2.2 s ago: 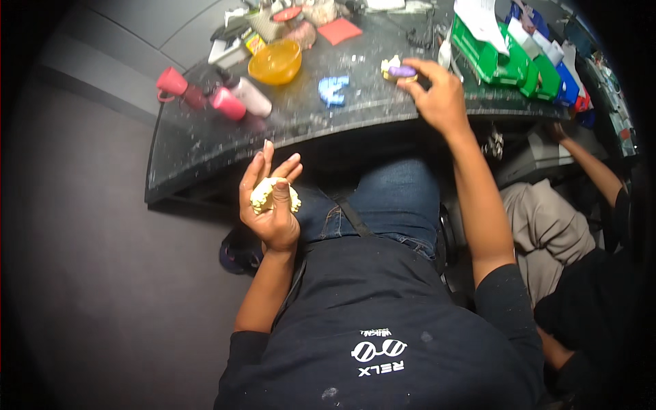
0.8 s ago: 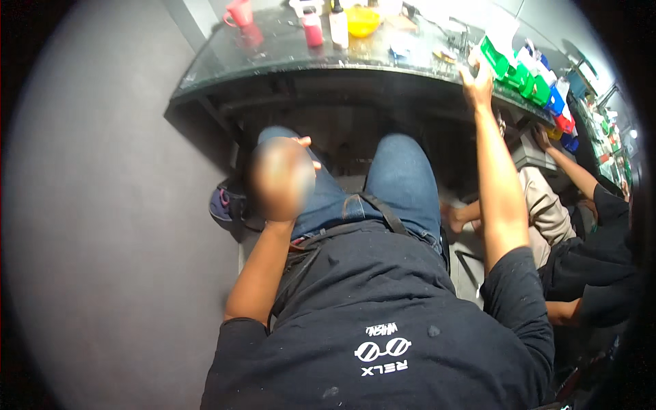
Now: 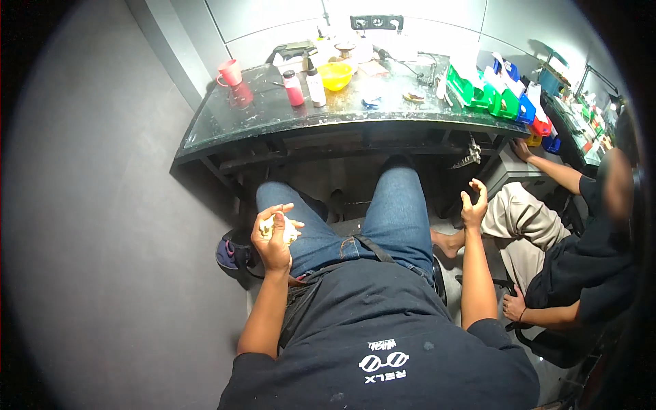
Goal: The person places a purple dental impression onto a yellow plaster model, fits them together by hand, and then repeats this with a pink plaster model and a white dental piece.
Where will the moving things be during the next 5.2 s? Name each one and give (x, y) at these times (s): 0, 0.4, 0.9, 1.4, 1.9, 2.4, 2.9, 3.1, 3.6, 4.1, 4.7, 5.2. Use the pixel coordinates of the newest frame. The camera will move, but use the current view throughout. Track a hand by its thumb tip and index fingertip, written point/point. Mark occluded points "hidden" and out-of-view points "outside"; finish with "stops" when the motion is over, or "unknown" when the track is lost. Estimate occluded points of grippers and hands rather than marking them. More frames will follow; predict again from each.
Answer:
yellow upper plaster dental model: (277, 231) (277, 231) (272, 239) (280, 246) (276, 241) (285, 240) (282, 237) (254, 242) (310, 174) (372, 97) (375, 90) (380, 77)
purple dental impression piece: hidden hidden hidden hidden hidden hidden hidden hidden hidden (441, 99) (428, 85) (436, 77)
left hand: (278, 209)/(282, 203) (276, 211)/(280, 204) (268, 220)/(271, 212) (277, 225)/(281, 220) (273, 220)/(276, 214) (285, 217)/(287, 212) (279, 209)/(282, 208) (245, 213)/(249, 212) (308, 149)/(311, 149) (349, 76)/(373, 92) (356, 71)/(378, 76) (365, 66)/(372, 64)
right hand: (464, 189)/(473, 178) (458, 196)/(465, 183) (451, 199)/(456, 188) (447, 199)/(450, 188) (438, 204)/(439, 197) (436, 233)/(436, 235) (445, 233)/(438, 240) (406, 230)/(396, 231) (416, 211)/(413, 208) (451, 93)/(432, 97) (439, 87)/(423, 79) (445, 82)/(432, 74)

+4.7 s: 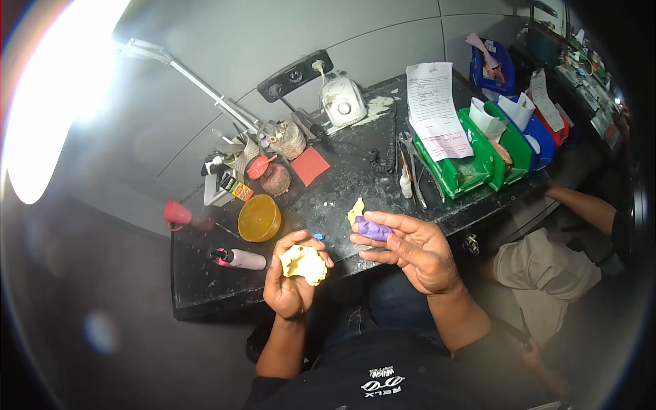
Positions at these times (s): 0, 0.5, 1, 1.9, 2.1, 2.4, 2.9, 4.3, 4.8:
yellow upper plaster dental model: (303, 264) (306, 237) (313, 260) (316, 310) (312, 306) (306, 255) (322, 212) (315, 237) (315, 237)
yellow lower plaster model with purple impression: (357, 214) (357, 214) (357, 214) (357, 214) (357, 214) (357, 214) (357, 214) (338, 244) (353, 300)
purple dental impression piece: (374, 231) (384, 212) (381, 230) (354, 270) (367, 261) (392, 239) (402, 234) (406, 241) (378, 269)
left hand: (269, 253)/(303, 230) (273, 251)/(289, 212) (301, 289)/(279, 229) (338, 319)/(297, 256) (302, 312)/(307, 246) (292, 250)/(300, 215) (335, 213)/(319, 199) (356, 251)/(327, 220) (364, 321)/(346, 271)
right hand: (391, 233)/(367, 212) (400, 217)/(377, 202) (388, 251)/(384, 219) (367, 280)/(361, 257) (377, 270)/(372, 246) (404, 243)/(399, 225) (420, 236)/(410, 226) (421, 250)/(417, 232) (392, 276)/(385, 257)

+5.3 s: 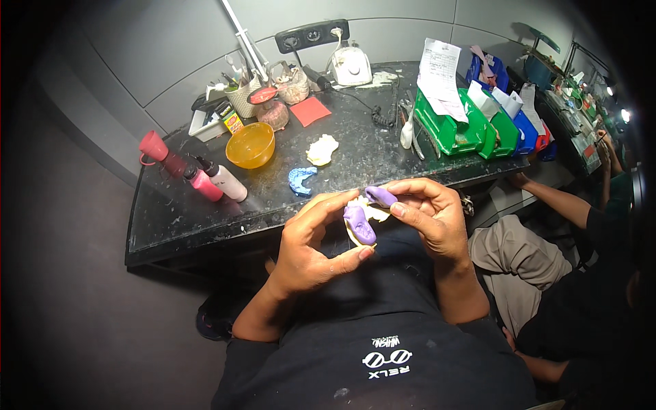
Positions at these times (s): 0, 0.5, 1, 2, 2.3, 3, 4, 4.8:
yellow lower plaster model with purple impression: (361, 220) (362, 220) (369, 229) (365, 225) (371, 230) (361, 258) (363, 243) (343, 239)
purple dental impression piece: (380, 196) (380, 201) (376, 207) (383, 210) (381, 229) (372, 262) (377, 243) (361, 226)
left hand: (368, 251)/(358, 189) (368, 250)/(360, 189) (373, 255)/(368, 194) (367, 254)/(361, 198) (368, 263)/(357, 215) (338, 246)/(343, 243) (356, 259)/(358, 226) (314, 213)/(359, 200)
right hand: (396, 204)/(389, 184) (390, 215)/(388, 191) (385, 221)/(383, 204) (383, 224)/(380, 194) (382, 237)/(384, 202) (376, 259)/(382, 236) (377, 256)/(368, 232) (362, 232)/(354, 224)

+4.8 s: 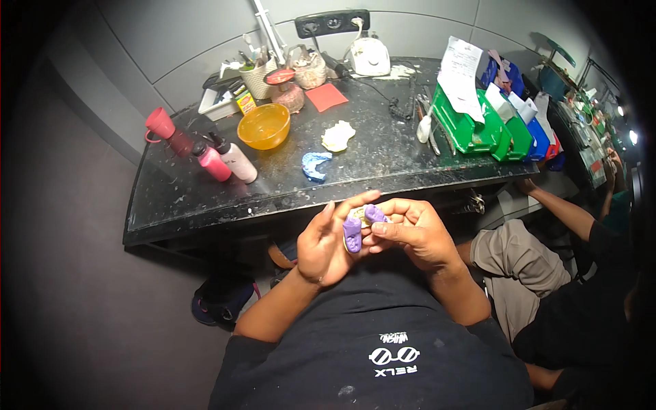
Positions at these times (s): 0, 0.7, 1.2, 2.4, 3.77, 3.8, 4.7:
yellow upper plaster dental model: (337, 136) (337, 136) (344, 134) (382, 178) (344, 208) (344, 209) (342, 216)
yellow lower plaster model with purple impression: (358, 228) (321, 217) (307, 215) (318, 214) (325, 213) stops
purple dental impression piece: (375, 215) (335, 204) (321, 201) (329, 197) stops
left hand: (329, 199)/(374, 190) (302, 193)/(332, 171) (291, 193)/(322, 170) (288, 193)/(323, 169) (296, 195)/(324, 175) (296, 195)/(325, 176) (300, 198)/(328, 181)
right hand: (376, 222)/(367, 213) (361, 161)/(372, 154) (347, 129)/(354, 121) (412, 154)/(364, 151) (335, 237)/(337, 183) (336, 237)/(337, 184) (338, 244)/(333, 190)

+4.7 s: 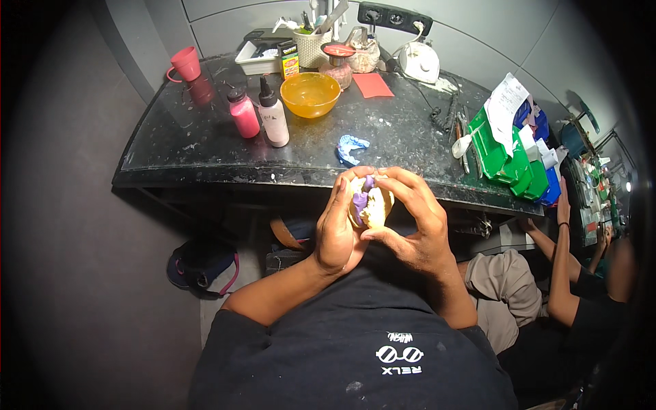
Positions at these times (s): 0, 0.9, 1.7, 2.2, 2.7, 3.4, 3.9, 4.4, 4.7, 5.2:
yellow upper plaster dental model: (377, 206) (370, 231) (367, 243) (386, 253) (385, 254) (381, 254) (384, 239) (374, 219) (370, 221) (378, 204)
yellow lower plaster model with purple impression: (358, 204) (347, 223) (345, 235) (354, 259) (354, 259) (351, 256) (352, 254) (351, 224) (348, 220) (359, 213)
purple dental impression piece: (369, 184) (363, 210) (362, 222) (369, 255) (365, 255) (362, 253) (369, 242) (366, 209) (365, 204) (364, 195)
left hand: (335, 177)/(367, 167) (332, 225)/(355, 193) (330, 247)/(350, 214) (346, 298)/(324, 225) (338, 301)/(365, 270) (329, 306)/(359, 275) (336, 268)/(382, 212) (337, 236)/(372, 171) (380, 260)/(367, 165) (304, 251)/(334, 156)
right hand: (365, 234)/(379, 178) (364, 251)/(380, 215) (368, 255)/(369, 236) (372, 281)/(375, 282) (372, 284)/(376, 286) (369, 281)/(371, 285) (370, 265)/(373, 258) (364, 242)/(373, 221) (364, 235)/(374, 211) (354, 257)/(379, 180)

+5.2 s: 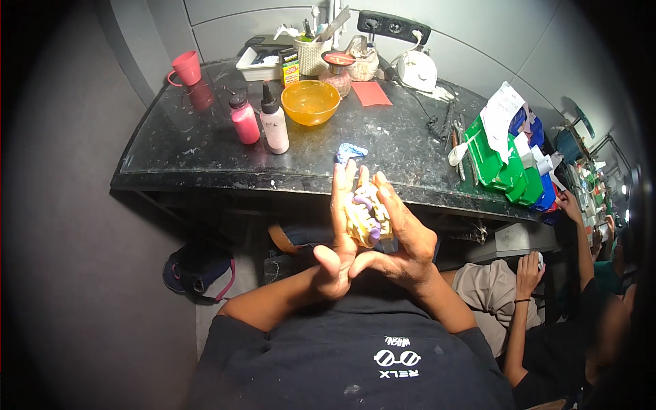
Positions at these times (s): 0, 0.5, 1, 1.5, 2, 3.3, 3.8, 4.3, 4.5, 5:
yellow upper plaster dental model: (377, 210) (403, 212) (392, 235) (381, 235) (373, 219) (391, 244) (389, 241) (385, 240) (389, 244) (373, 236)
yellow lower plaster model with purple impression: (359, 219) (389, 229) (392, 258) (394, 254) (386, 237) (405, 248) (404, 243) (396, 243) (401, 245) (386, 239)
purple dental impression piece: (364, 202) (389, 209) (384, 249) hidden hidden hidden hidden hidden hidden hidden
left hand: (305, 256)/(334, 163) (374, 255)/(359, 168) (393, 281)/(390, 211) (406, 266)/(391, 213) (398, 249)/(376, 198) (383, 244)/(402, 211) (382, 243)/(399, 208) (381, 243)/(395, 210) (382, 247)/(400, 216) (391, 262)/(387, 204)
right hand: (352, 263)/(378, 187) (379, 247)/(402, 193) (404, 282)/(403, 216) (397, 261)/(395, 210) (390, 245)/(405, 208) (401, 243)/(406, 218) (389, 250)/(403, 210) (386, 247)/(400, 208) (386, 247)/(404, 207) (380, 243)/(393, 205)

